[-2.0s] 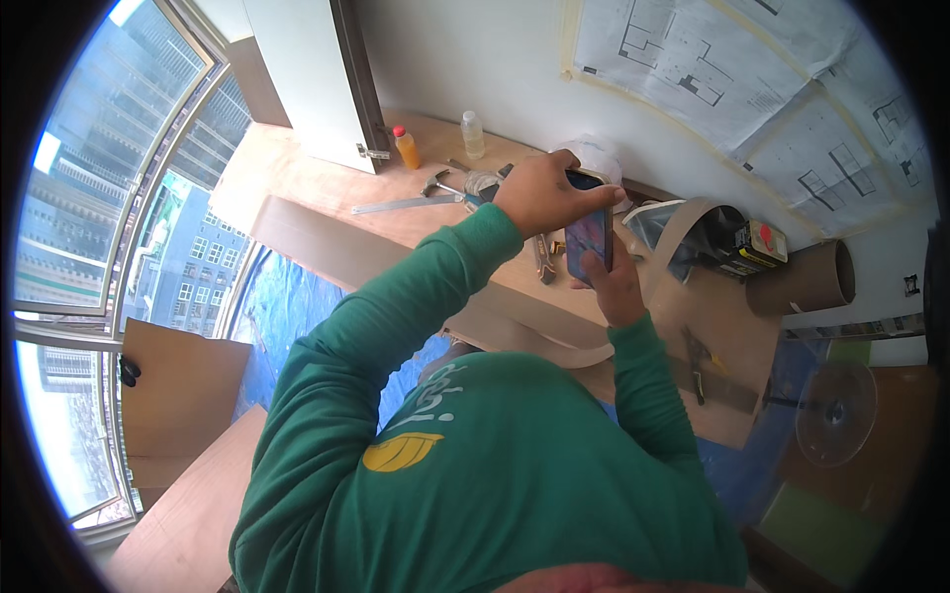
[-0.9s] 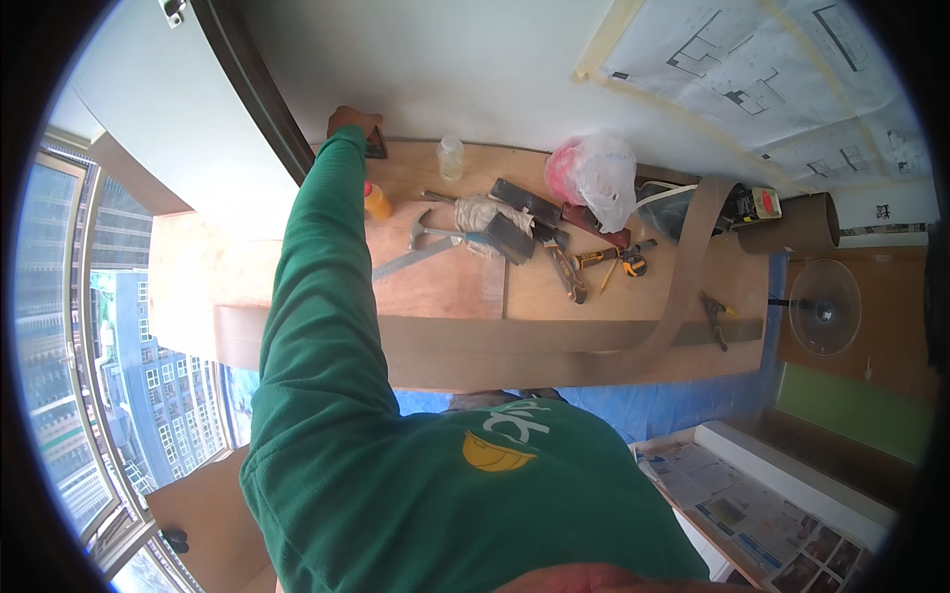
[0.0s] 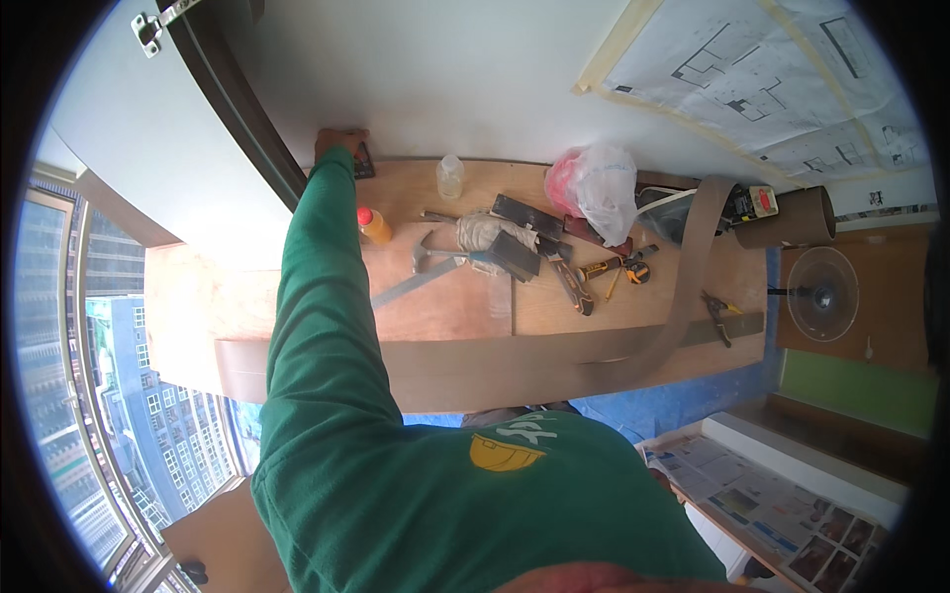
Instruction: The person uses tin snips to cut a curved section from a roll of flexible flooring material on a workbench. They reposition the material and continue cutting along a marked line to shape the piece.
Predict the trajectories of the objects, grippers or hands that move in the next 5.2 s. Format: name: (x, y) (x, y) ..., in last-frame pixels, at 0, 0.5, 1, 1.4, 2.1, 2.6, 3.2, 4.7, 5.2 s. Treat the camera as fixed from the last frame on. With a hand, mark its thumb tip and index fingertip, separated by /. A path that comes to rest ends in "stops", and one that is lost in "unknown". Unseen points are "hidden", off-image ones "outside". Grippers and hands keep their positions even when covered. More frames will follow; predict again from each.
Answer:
yellow and black tin snips: (717, 311) (717, 311) (717, 311) (717, 311) (706, 305) (708, 305) (709, 292) (622, 359) (610, 360)
long brown wood-grain laminate sheet: (482, 371) (482, 371) (482, 371) (482, 371) (552, 334) (531, 329) (516, 335) (530, 325) (554, 341)
left hand: (363, 131)/(348, 146) (348, 103)/(318, 115) (485, 293)/(489, 307) (548, 325)/(540, 320) (668, 303)/(638, 308) (672, 305)/(659, 313) (596, 352)/(582, 346) (495, 417)/(473, 428) (538, 417)/(516, 413)
right hand: (632, 475)/(633, 480) (627, 457)/(625, 477) (608, 443)/(583, 458) (677, 384)/(667, 405) (695, 338)/(709, 295) (706, 330)/(710, 295) (710, 305)/(712, 290) (642, 367)/(640, 352) (633, 365)/(629, 352)

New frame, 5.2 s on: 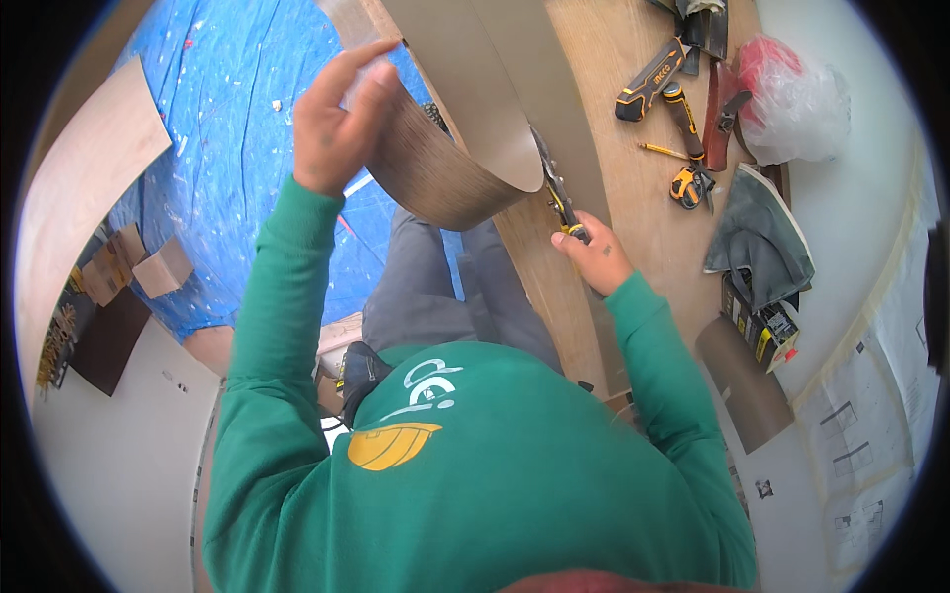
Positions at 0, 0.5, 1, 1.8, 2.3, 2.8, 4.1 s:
yellow and black tin snips: (558, 190) (562, 192) (562, 179) (565, 179) (564, 180) (564, 182) (562, 171)
long brown wood-grain laminate sheet: (497, 126) (508, 125) (509, 108) (505, 112) (503, 111) (504, 109) hidden
left hand: (407, 83)/(393, 49) (475, 170)/(466, 127) (459, 108)/(463, 59) (450, 103)/(454, 44) stops
right hand: (552, 237)/(560, 224) (554, 237)/(561, 223) (553, 213)/(561, 219) (556, 215)/(561, 218) (555, 215)/(562, 221) (555, 218)/(565, 221) (549, 206)/(560, 206)

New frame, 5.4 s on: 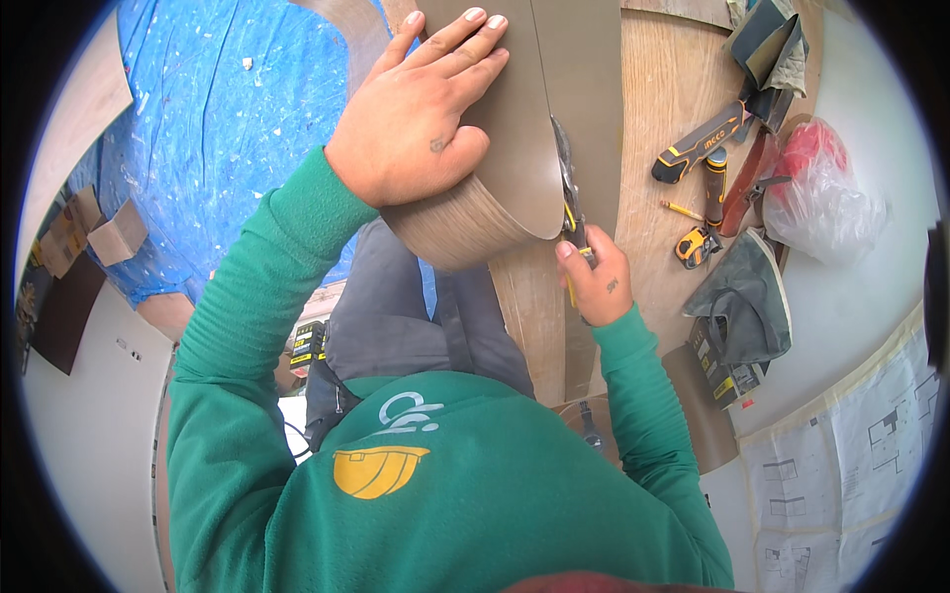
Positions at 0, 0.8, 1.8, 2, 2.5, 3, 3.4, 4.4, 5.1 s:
left hand: (454, 129)/(498, 47) (466, 116)/(451, 103) (476, 71)/(474, 0) (473, 71)/(474, 0) stops
right hand: (555, 246)/(561, 246) (560, 265)/(568, 257) (557, 257)/(564, 252) (556, 256)/(564, 252) (557, 257)/(564, 253) (556, 253)/(563, 248) (556, 252)/(564, 244) (559, 245)/(564, 238) (560, 238)/(565, 234)

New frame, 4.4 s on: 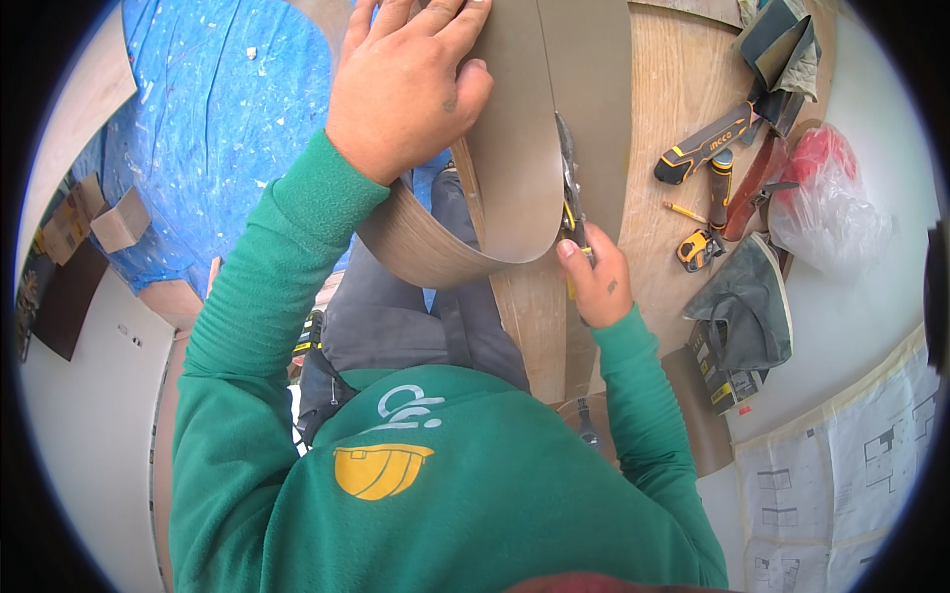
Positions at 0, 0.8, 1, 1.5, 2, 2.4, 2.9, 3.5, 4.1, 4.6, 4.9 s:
yellow and black tin snips: (572, 194) (572, 188) (572, 187) (571, 183) (571, 176) (571, 171) (571, 170) (572, 164) (570, 214) (570, 206) (572, 205)
long brown wood-grain laminate sheet: (528, 130) (527, 126) (527, 124) (527, 121) (527, 117) (527, 114) (525, 111) (525, 109) (525, 132) (523, 133) hidden
right hand: (557, 244)/(564, 236) (559, 237)/(564, 232) (559, 236)/(563, 233) (558, 232)/(560, 235) (559, 225)/(561, 222) (560, 222)/(563, 219) (561, 218)/(561, 222) (560, 214)/(560, 216) (555, 255)/(560, 248) stops

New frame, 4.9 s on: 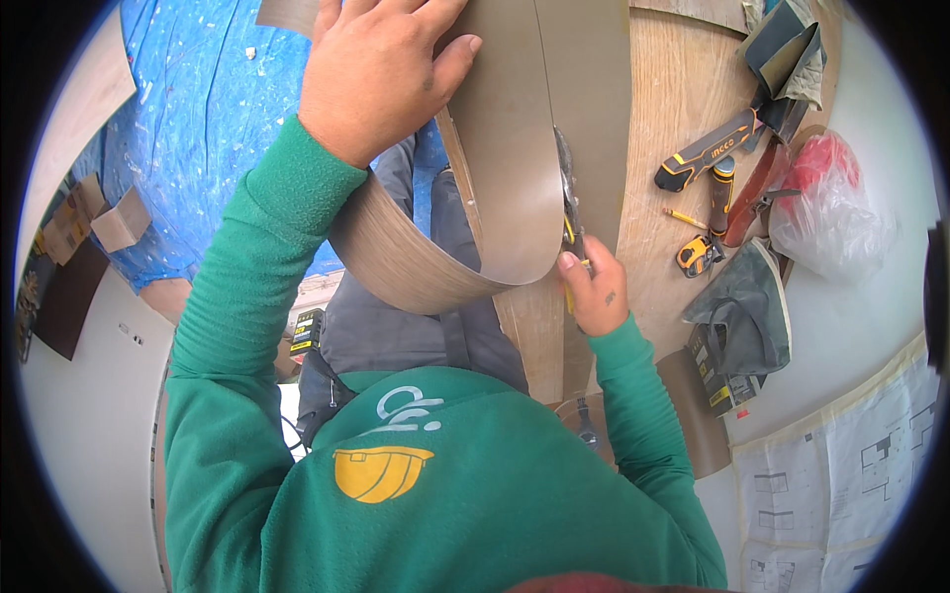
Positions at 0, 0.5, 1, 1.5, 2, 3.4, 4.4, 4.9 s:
yellow and black tin snips: (572, 211) (570, 205) (570, 200) (569, 194) (570, 190) (569, 179) (568, 169) (568, 166)
long brown wood-grain laminate sheet: hidden hidden hidden (522, 136) (522, 133) hidden hidden (521, 115)
right hand: (557, 255)/(561, 250) (556, 251)/(560, 243) (557, 247)/(557, 240) (556, 242)/(558, 237) (558, 238)/(559, 235) (558, 226)/(557, 223) (558, 218)/(559, 219) (557, 216)/(558, 216)

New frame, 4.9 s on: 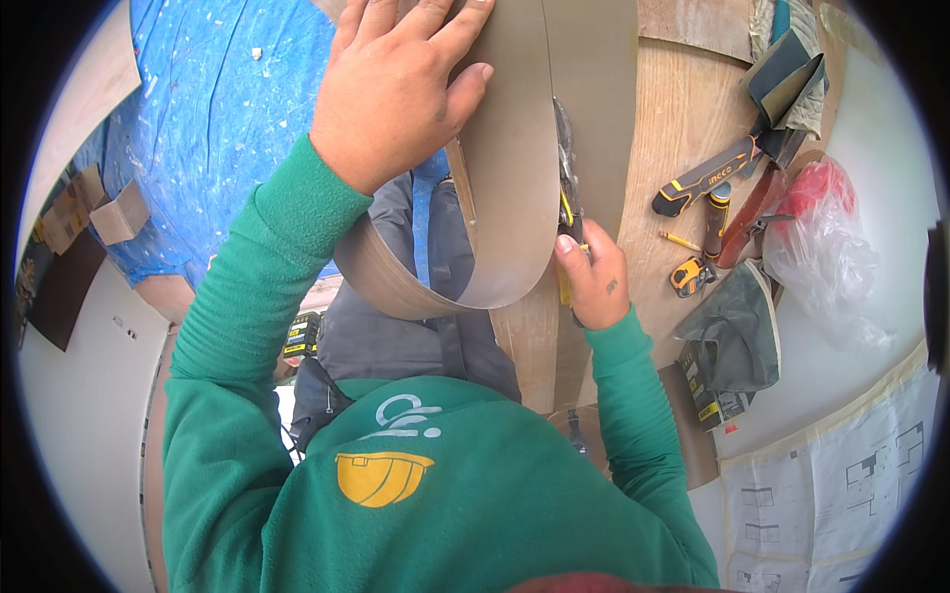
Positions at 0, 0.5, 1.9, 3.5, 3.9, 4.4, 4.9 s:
yellow and black tin snips: (568, 188) (570, 184) (570, 167) (568, 159) (570, 152) (572, 149) (571, 144)
long brown wood-grain laminate sheet: (525, 141) hidden hidden (524, 120) (526, 111) (525, 107) (525, 103)
right hand: (556, 238)/(556, 236) (555, 233)/(555, 233) (558, 217)/(557, 219) (554, 212)/(555, 216) (557, 204)/(556, 209) (560, 200)/(556, 206) (578, 184)/(557, 203)

